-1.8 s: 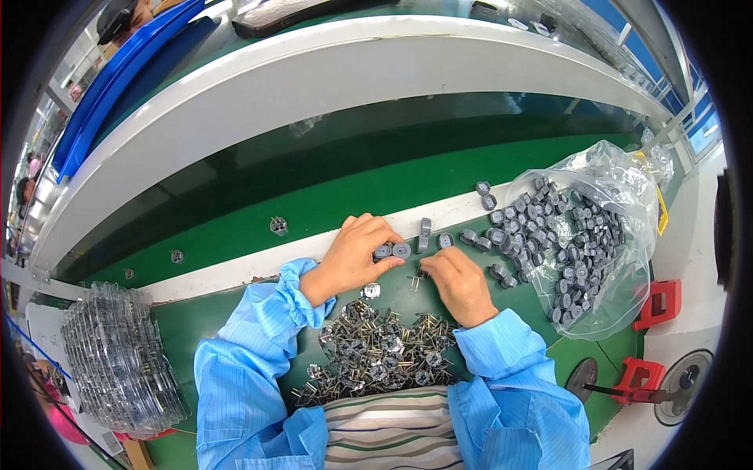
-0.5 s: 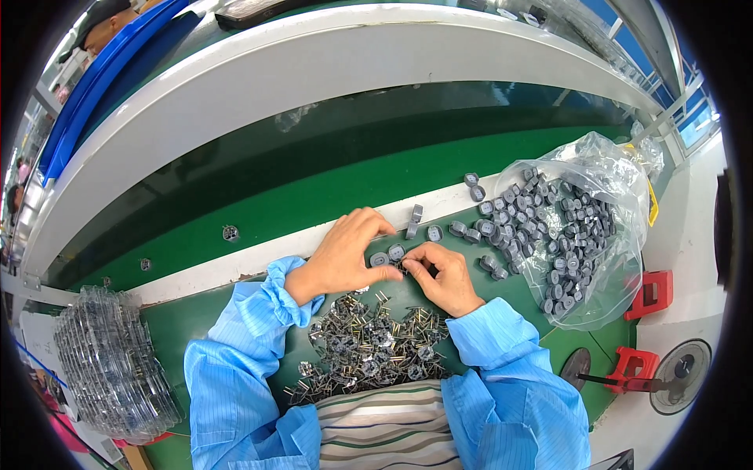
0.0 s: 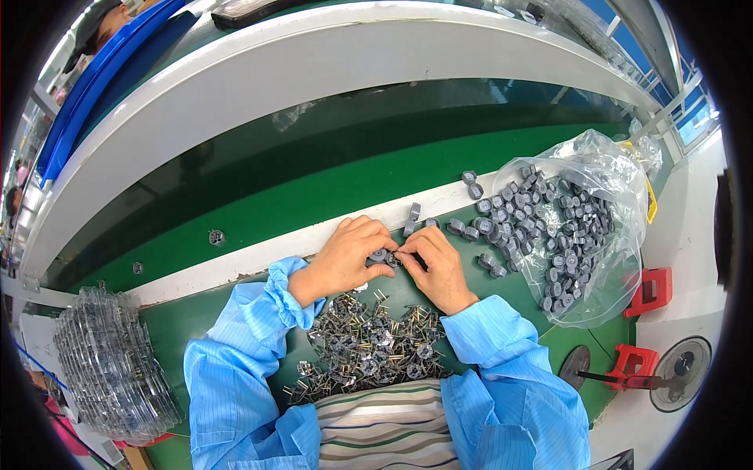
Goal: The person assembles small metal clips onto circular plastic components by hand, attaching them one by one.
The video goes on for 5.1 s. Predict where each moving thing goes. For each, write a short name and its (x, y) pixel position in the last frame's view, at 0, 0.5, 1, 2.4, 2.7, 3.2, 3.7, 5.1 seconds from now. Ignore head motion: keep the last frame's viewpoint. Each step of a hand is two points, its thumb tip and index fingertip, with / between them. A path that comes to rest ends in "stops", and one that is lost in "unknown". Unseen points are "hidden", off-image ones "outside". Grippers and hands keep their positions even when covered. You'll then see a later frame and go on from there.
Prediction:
gray round plastic cap: (391, 257) (389, 259) (388, 254) (190, 253) stops
gray round plastic cap: (376, 255) (377, 257) hidden (381, 247) (382, 256) (387, 263) (386, 264) (278, 207)
pronged metal clip: (393, 260) (391, 259) (388, 253) (190, 251) stops
pronged metal clip: hidden hidden hidden (405, 260) (404, 259) (389, 263) (388, 264) (278, 206)
left hand: (391, 274)/(394, 250) (394, 276)/(393, 253) (392, 270)/(390, 247) (384, 259)/(392, 241) (383, 270)/(390, 249) (391, 278)/(386, 253) (392, 278)/(387, 256) (391, 237)/(392, 227)
right hand: (401, 255)/(407, 251) (400, 257)/(407, 255) (400, 259)/(407, 249) (409, 256)/(414, 252) (410, 255)/(414, 252) (395, 262)/(405, 257) (396, 261)/(405, 258) (403, 270)/(408, 265)

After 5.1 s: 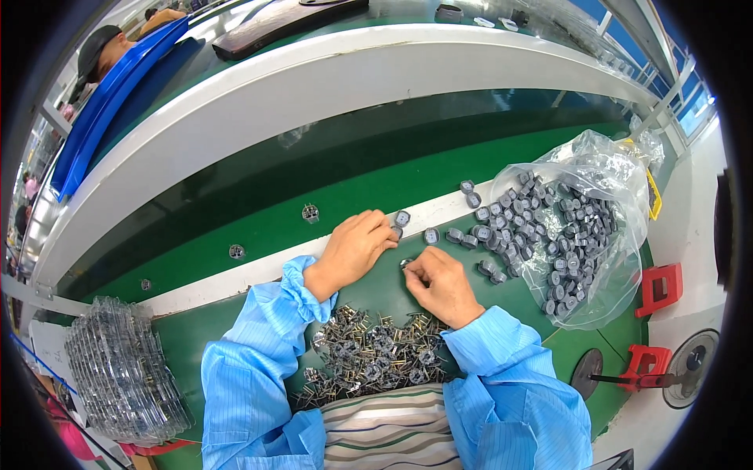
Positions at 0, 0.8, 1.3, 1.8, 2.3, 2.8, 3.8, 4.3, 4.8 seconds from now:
gray round plastic cap: (402, 219) (387, 267) (390, 265) (390, 268) (390, 270) (365, 233) (380, 257) (375, 253) (377, 251)
gray round plastic cap: (395, 233) (372, 266) (372, 263) (371, 266) (371, 268) (347, 280) stops
pronged metal clip: (405, 264) (402, 278) (406, 262) (395, 268) (392, 270) (381, 268) (393, 277) (385, 290) (392, 279)
left hand: (392, 248)/(393, 238) (380, 277)/(388, 255) (389, 280)/(389, 257) (391, 283)/(391, 262) (392, 284)/(393, 263) (367, 247)/(366, 231) (380, 271)/(380, 253) (378, 264)/(377, 247) (379, 264)/(378, 246)
right hand: (405, 279)/(409, 274) (414, 282)/(418, 272) (416, 273)/(412, 267) (405, 262)/(411, 258) (401, 268)/(404, 263) (393, 290)/(395, 274) (400, 279)/(394, 272) (395, 297)/(381, 286) (399, 286)/(396, 280)

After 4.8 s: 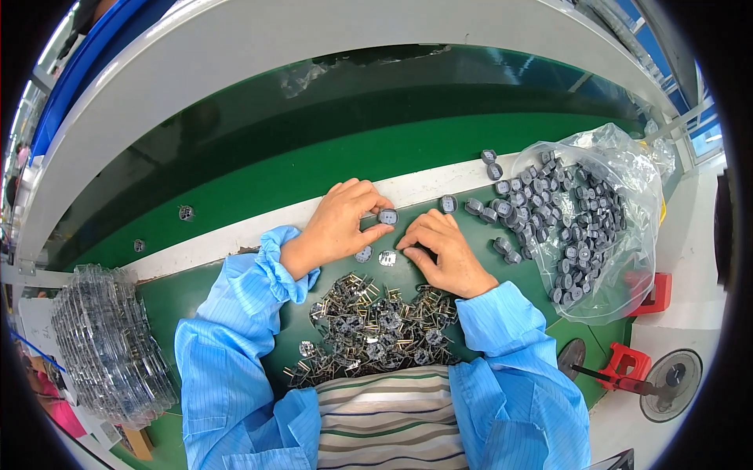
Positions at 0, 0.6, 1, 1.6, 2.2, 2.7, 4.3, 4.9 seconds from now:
gray round plastic cap: (387, 216) (400, 240) (399, 240) (397, 241) (319, 159) (202, 201) stops
gray round plastic cap: (362, 254) (362, 254) (362, 254) (362, 254) (362, 254) (369, 284) (378, 237) (383, 227)
pronged metal clip: (402, 249) (434, 250) (400, 242) (397, 240) (319, 158) (202, 199) stops
pronged metal clip: (387, 257) (387, 257) (387, 257) (387, 257) (389, 253) (411, 235) (394, 249) (415, 239)
left hand: (387, 231)/(388, 210) (396, 256)/(399, 234) (400, 258)/(398, 234) (400, 255)/(398, 234) (333, 176)/(325, 155) (367, 270)/(387, 279) (380, 259)/(384, 229) (385, 251)/(387, 216)
right hand: (407, 256)/(404, 250) (443, 250)/(439, 240) (404, 241)/(412, 234) (404, 239)/(412, 233) (397, 264)/(395, 257) (427, 242)/(423, 234) (406, 255)/(410, 249) (414, 237)/(418, 233)

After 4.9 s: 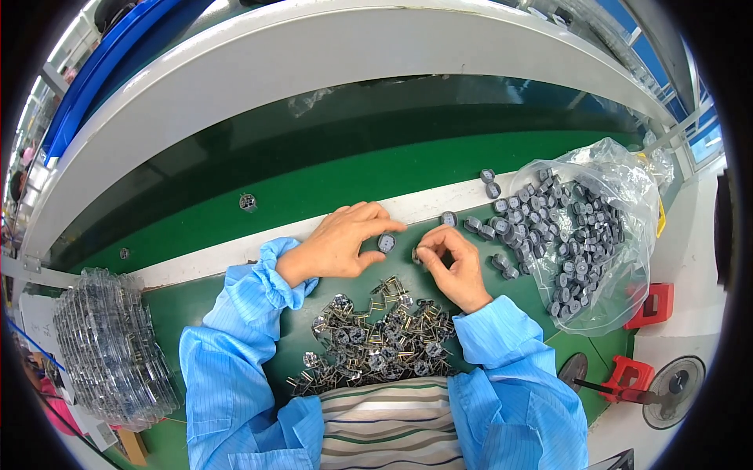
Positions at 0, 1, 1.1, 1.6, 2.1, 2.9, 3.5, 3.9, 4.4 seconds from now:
gray round plastic cap: (386, 243) (393, 255) (394, 252) (325, 189) stops
gray round plastic cap: (448, 220) (448, 220) (448, 220) (405, 247) (376, 250) (383, 242) (386, 241) stops
pronged metal clip: (416, 255) (394, 255) (395, 251) (325, 187) stops
pronged metal clip: hidden hidden hidden hidden (388, 289) (404, 272) (401, 247) (406, 243) (390, 243)
left hand: (388, 267)/(390, 233) (398, 269)/(392, 245) (395, 263)/(389, 240) (381, 231)/(383, 197) (384, 258)/(392, 245) (389, 257)/(396, 235) (390, 254)/(389, 231) stops
right hand: (416, 253)/(419, 250) (403, 252)/(406, 245) (413, 247)/(413, 239) (423, 236)/(419, 223) (394, 297)/(391, 286) (409, 272)/(412, 268) (410, 253)/(413, 243) (411, 242)/(415, 236) (398, 240)/(403, 235)

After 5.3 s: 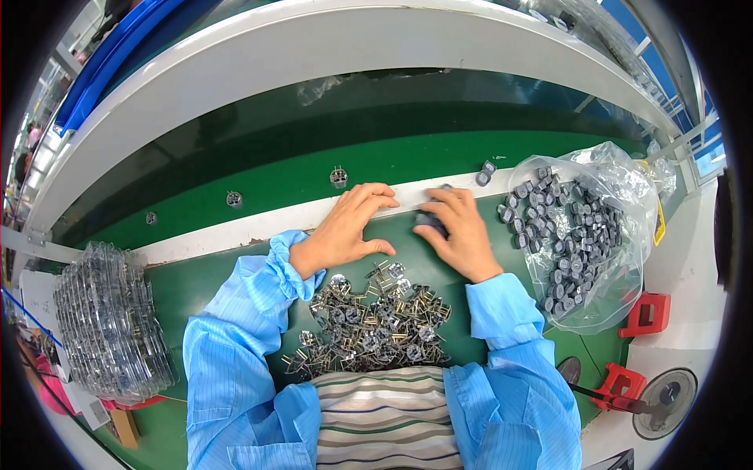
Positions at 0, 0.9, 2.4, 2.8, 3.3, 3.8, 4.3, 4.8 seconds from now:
gray round plastic cap: hidden (388, 248) (337, 240) (338, 242) (335, 242) (331, 241) (325, 240) (272, 176)
gray round plastic cap: hidden (367, 247) (330, 241) (333, 244) (334, 244) (334, 244) (321, 252) (309, 260)
pronged metal clip: hidden (381, 277) (328, 236) (316, 240) (316, 241) (314, 239) (315, 238) (270, 175)
left hand: (392, 252)/(396, 203) (373, 261)/(367, 236) (353, 258)/(345, 226) (354, 258)/(343, 236) (355, 257)/(346, 237) (355, 258)/(346, 236) (353, 253)/(346, 233) (291, 186)/(279, 173)
right hand: (421, 230)/(428, 204) (406, 268)/(407, 261) (362, 230)/(361, 226) (356, 237)/(354, 230) (357, 236)/(358, 232) (357, 238)/(357, 232) (361, 240)/(360, 228) (388, 273)/(380, 263)

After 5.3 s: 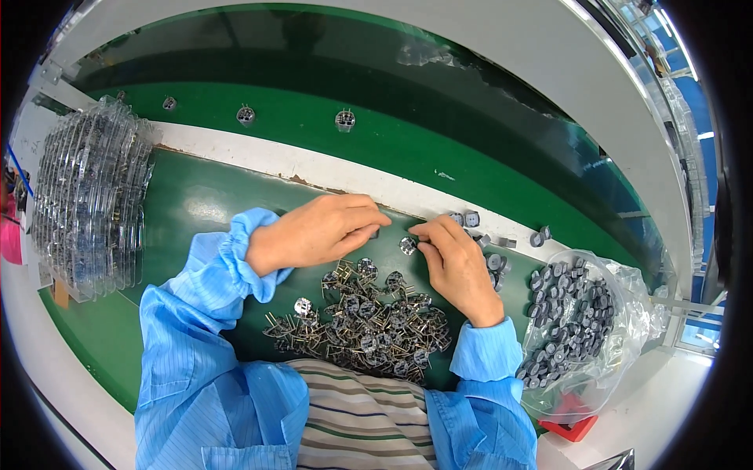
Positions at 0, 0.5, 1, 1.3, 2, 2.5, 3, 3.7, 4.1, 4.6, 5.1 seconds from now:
gray round plastic cap: (373, 233) (380, 228) (382, 231) (383, 236) (386, 227) (317, 116) stops
gray round plastic cap: hidden hidden hidden hidden hidden (423, 215) (387, 225) (387, 225) (391, 231) (389, 223) (392, 225)
gray round plastic cap: hidden hidden hidden hidden hidden (437, 226) (408, 234) (407, 237) (406, 239) (407, 232) (406, 231)
pronged metal clip: (408, 244) (407, 244) (410, 245) (389, 238) (389, 227) (318, 115) stops
pronged metal clip: hidden hidden hidden hidden hidden hidden hidden (358, 278) (433, 228) (420, 252) (410, 232)
left hand: (372, 240)/(384, 227) (373, 242)/(393, 222) (379, 255)/(389, 219) (383, 257)/(387, 224) (385, 239)/(385, 215) (410, 183)/(417, 116) (283, 455)/(312, 348) (100, 417)/(67, 279) (398, 254)/(418, 223) (399, 248)/(406, 223) (402, 248)/(408, 223)
right hand: (420, 246)/(423, 238) (407, 255)/(411, 244) (412, 244)/(417, 239) (398, 235)/(405, 231) (409, 238)/(415, 226) (432, 229)/(437, 210) (372, 278)/(373, 269) (374, 281)/(374, 273) (445, 229)/(450, 226) (434, 249)/(436, 243) (421, 231)/(425, 227)

